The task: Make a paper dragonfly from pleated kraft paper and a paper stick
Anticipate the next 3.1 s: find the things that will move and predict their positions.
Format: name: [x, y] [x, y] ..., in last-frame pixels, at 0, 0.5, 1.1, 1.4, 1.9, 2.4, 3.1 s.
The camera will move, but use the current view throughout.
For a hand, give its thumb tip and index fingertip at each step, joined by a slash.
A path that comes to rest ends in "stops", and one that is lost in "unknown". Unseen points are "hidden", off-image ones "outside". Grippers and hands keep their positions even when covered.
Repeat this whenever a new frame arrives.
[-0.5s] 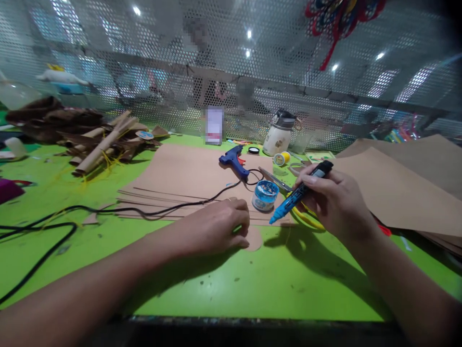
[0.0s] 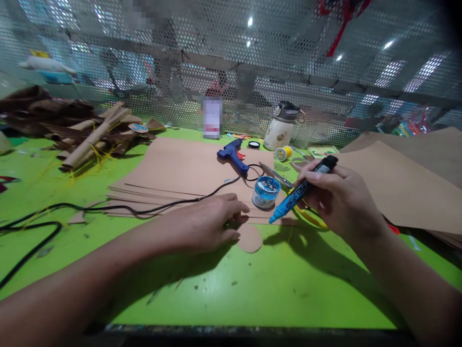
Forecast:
blue paint marker with black end: [303, 189] [306, 186] [309, 186] [300, 193] [299, 194] [287, 202] [281, 206]
left hand: [241, 234]/[245, 225] [264, 255]/[245, 235] [252, 248]/[267, 220] [250, 254]/[264, 215] [256, 329]/[266, 300] [249, 308]/[267, 284] [248, 282]/[260, 258]
right hand: [305, 176]/[306, 179] [310, 174]/[312, 176] [311, 172]/[315, 175] [300, 182]/[302, 182] [299, 185]/[301, 185] [280, 199]/[283, 199] [276, 206]/[276, 209]

